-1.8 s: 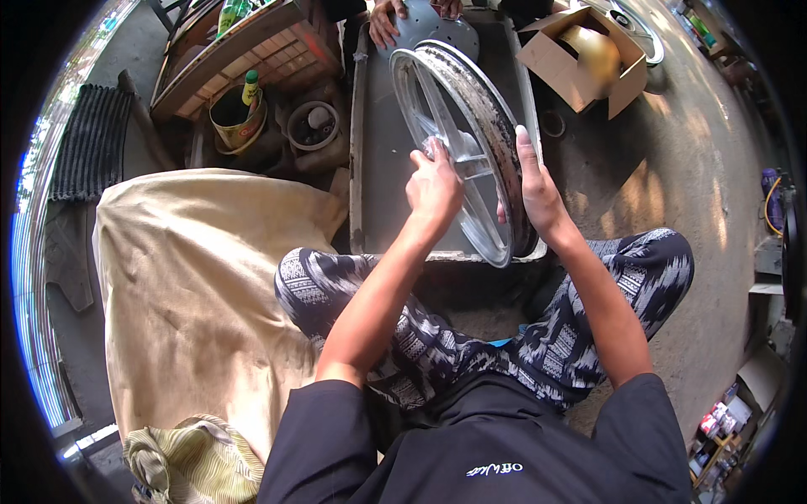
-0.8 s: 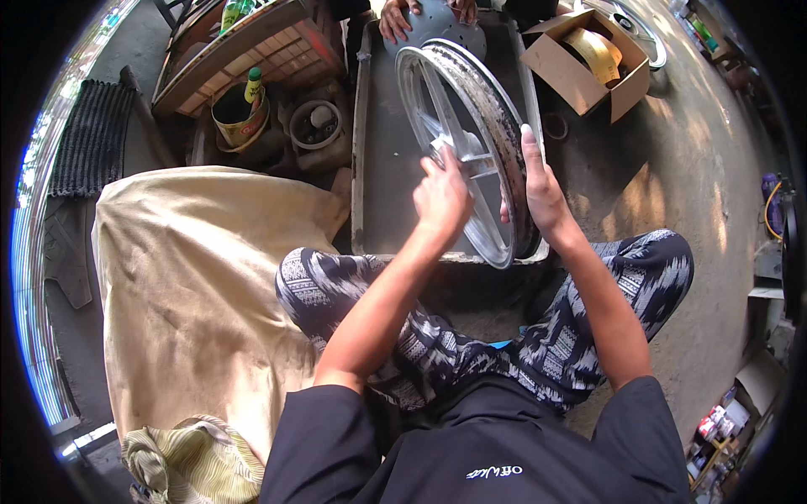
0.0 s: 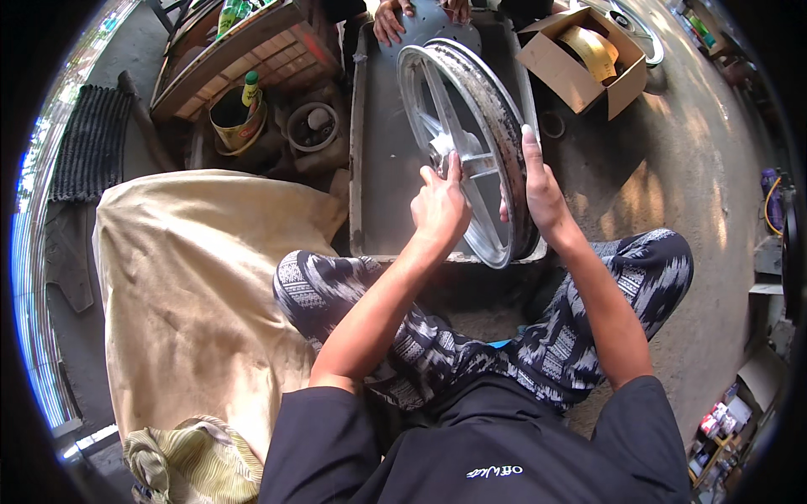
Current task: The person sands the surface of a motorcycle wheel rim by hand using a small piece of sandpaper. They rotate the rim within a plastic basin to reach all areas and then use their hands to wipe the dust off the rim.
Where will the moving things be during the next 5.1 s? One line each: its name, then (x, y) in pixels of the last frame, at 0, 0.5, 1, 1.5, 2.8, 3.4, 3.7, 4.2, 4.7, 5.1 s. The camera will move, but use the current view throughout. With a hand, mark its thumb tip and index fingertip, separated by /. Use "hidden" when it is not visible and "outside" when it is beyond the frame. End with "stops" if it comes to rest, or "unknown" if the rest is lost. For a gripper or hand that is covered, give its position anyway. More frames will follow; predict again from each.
silver motorcycle wheel rim: (469, 152) (469, 153) (465, 154) (459, 155) (452, 150) (472, 146) (474, 148) stops
small piece of sandpaper: (444, 164) (440, 158) (427, 165) (422, 148) (422, 158) (436, 148) (437, 156) (425, 149) (421, 148) (434, 151)
left hand: (455, 196)/(449, 153) (450, 188)/(443, 149) (447, 169)/(430, 156) (443, 153)/(433, 143) (442, 171)/(430, 154) (452, 160)/(442, 143) (455, 166)/(447, 151) (448, 157)/(435, 144) (438, 157)/(428, 142) (451, 166)/(441, 147)
right hand: (536, 127)/(496, 187) (532, 133)/(496, 192) (528, 136)/(495, 196) (522, 138)/(499, 203) (508, 138)/(492, 212) (526, 130)/(504, 200) (530, 132)/(507, 201) (533, 130)/(509, 201) stops

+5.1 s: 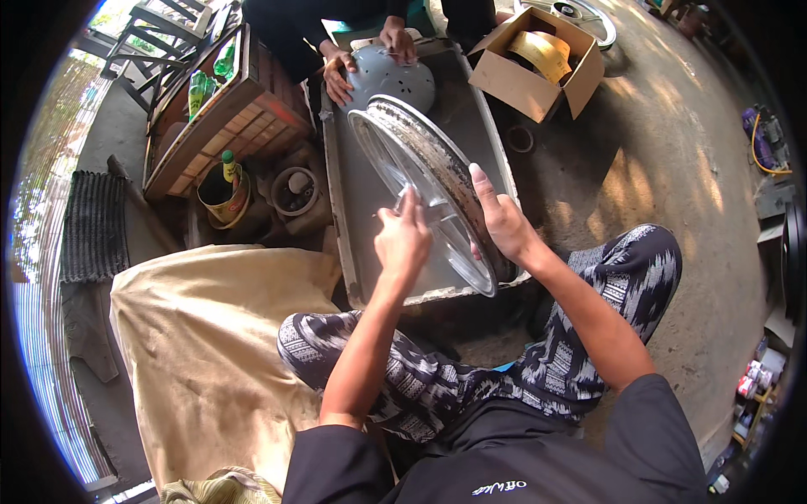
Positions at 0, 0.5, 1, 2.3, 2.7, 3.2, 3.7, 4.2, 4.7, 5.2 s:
silver motorcycle wheel rim: (432, 193) (429, 195) (422, 196) (416, 201) (414, 203) (413, 204) (421, 197) (437, 191) (426, 194) (425, 196)
small piece of sandpaper: (402, 198) (390, 199) (387, 200) (394, 201) (400, 205) (376, 212) (408, 268) (407, 243) (385, 199) (379, 206)
left hand: (421, 209)/(409, 192) (411, 204)/(402, 191) (404, 201)/(393, 187) (410, 209)/(399, 194) (415, 213)/(400, 200) (385, 219)/(377, 210) (393, 256)/(394, 258) (401, 228)/(404, 233) (383, 199)/(377, 194) (378, 198)/(378, 194)
right hand: (480, 167)/(477, 239) (475, 169)/(473, 241) (470, 169)/(470, 242) (473, 167)/(463, 231) (472, 167)/(466, 222) (466, 165)/(462, 218) (480, 159)/(477, 218) (496, 156)/(487, 215) (482, 155)/(473, 213) (484, 160)/(476, 218)

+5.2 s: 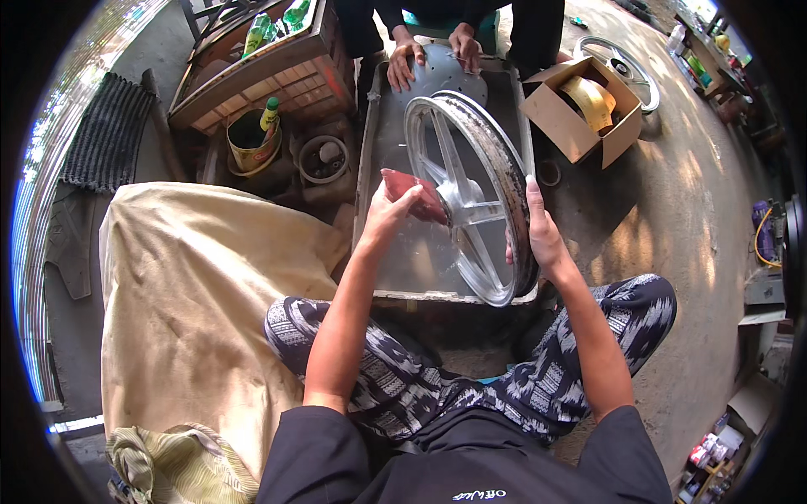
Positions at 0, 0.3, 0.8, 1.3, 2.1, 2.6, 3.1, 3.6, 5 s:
silver motorcycle wheel rim: (470, 197) (463, 197) (445, 205) (447, 201) (445, 208) (446, 208) (441, 210) stops
small piece of sandpaper: (416, 195) (418, 192) (416, 221) (422, 203) (427, 213) (425, 216) (424, 208) (429, 211) (421, 212)
left hand: (419, 188)/(417, 184) (427, 193)/(426, 188) (406, 195)/(394, 185) (421, 213)/(421, 200) (425, 214)/(427, 201) (439, 217)/(427, 198) (436, 222)/(430, 205) (438, 219)/(434, 210) (430, 216)/(428, 213)
right hand: (535, 181)/(509, 230) (523, 181)/(494, 230) (498, 187)/(491, 249) (505, 178)/(488, 241) (508, 196)/(484, 245) (508, 198)/(484, 245) (503, 197)/(487, 252) stops

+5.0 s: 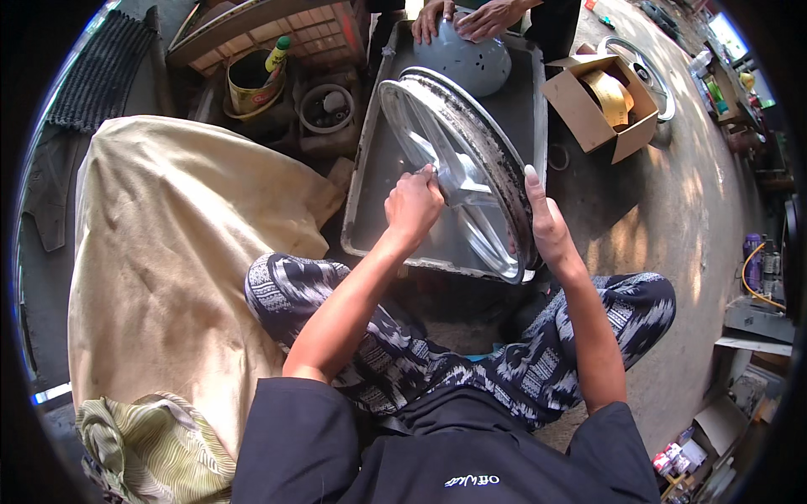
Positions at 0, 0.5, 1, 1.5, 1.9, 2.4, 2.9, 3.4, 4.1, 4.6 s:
small piece of sandpaper: (432, 174) (434, 170) (438, 172) (438, 175) (435, 171) (444, 185) (442, 182) (435, 172) (435, 173) (439, 181)
left hand: (442, 179)/(439, 176) (440, 179)/(437, 177) (443, 184)/(443, 173) (450, 188)/(447, 176) (447, 186)/(443, 179) (448, 194)/(445, 181) (450, 195)/(446, 176) (445, 195)/(443, 168) stops
right hand: (536, 169)/(504, 223) (538, 169)/(513, 223) (535, 167)/(507, 223) (537, 168)/(512, 222) (537, 168)/(511, 224) (534, 169)/(505, 223) (534, 166)/(505, 223) (520, 168)/(478, 223) (521, 172)/(477, 222) (520, 161)/(476, 213)

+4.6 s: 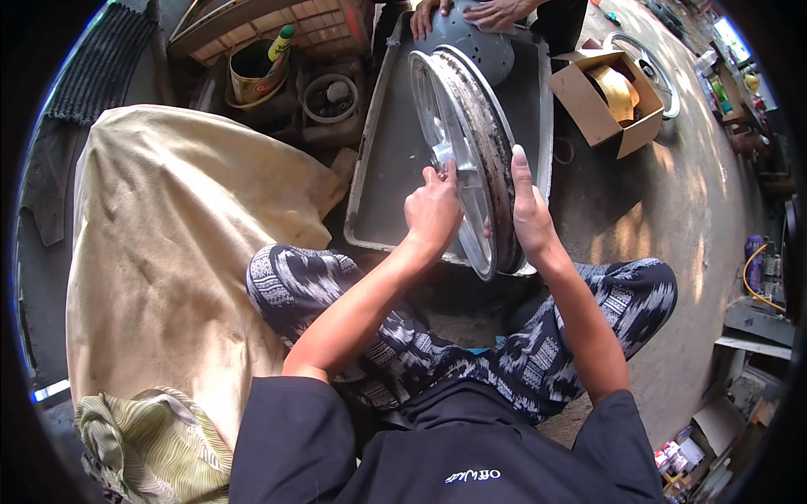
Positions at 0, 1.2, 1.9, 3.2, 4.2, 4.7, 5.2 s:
small piece of sandpaper: (443, 171) (447, 170) (445, 169) (440, 169) (441, 158) (437, 157) (435, 153)
left hand: (450, 192)/(453, 165) (449, 187)/(449, 169) (450, 191)/(450, 170) (445, 186)/(445, 161) (448, 168)/(446, 161) stops
right hand: (526, 152)/(481, 203) (528, 155)/(485, 210) (526, 158)/(488, 216) (529, 156)/(485, 210) (530, 165)/(488, 219) stops

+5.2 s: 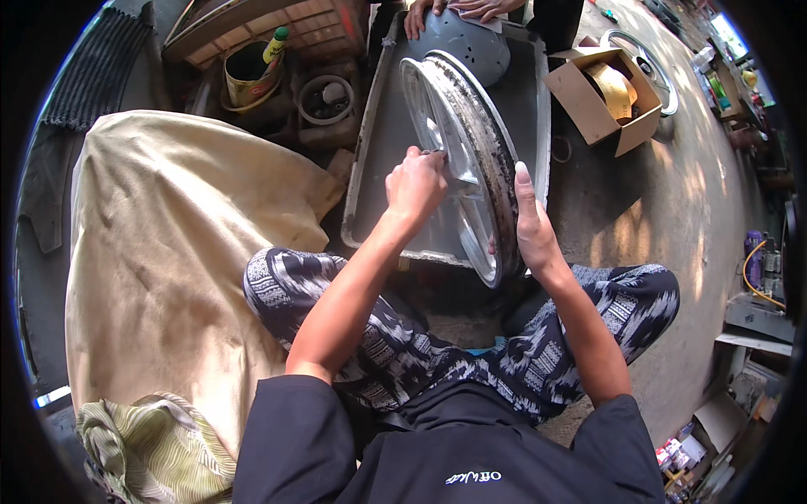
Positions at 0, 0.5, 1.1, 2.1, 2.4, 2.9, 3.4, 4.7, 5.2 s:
small piece of sandpaper: (432, 154) (439, 157) (433, 153) (430, 174) (433, 180) (432, 179) (436, 184) (448, 172) (437, 163)
left hand: (441, 168)/(444, 165) (442, 169)/(445, 162) (441, 167)/(443, 156) (441, 189)/(437, 186) (438, 192)/(435, 185) (438, 187)/(432, 183) (443, 194)/(437, 180) (457, 186)/(456, 177) (443, 168)/(434, 157)
right hand: (530, 166)/(490, 224) (530, 167)/(488, 221) (471, 263)/(508, 254) (504, 192)/(524, 166) (499, 191)/(519, 168) (490, 190)/(515, 170) (485, 189)/(508, 167) (490, 191)/(514, 170) (500, 184)/(522, 162)

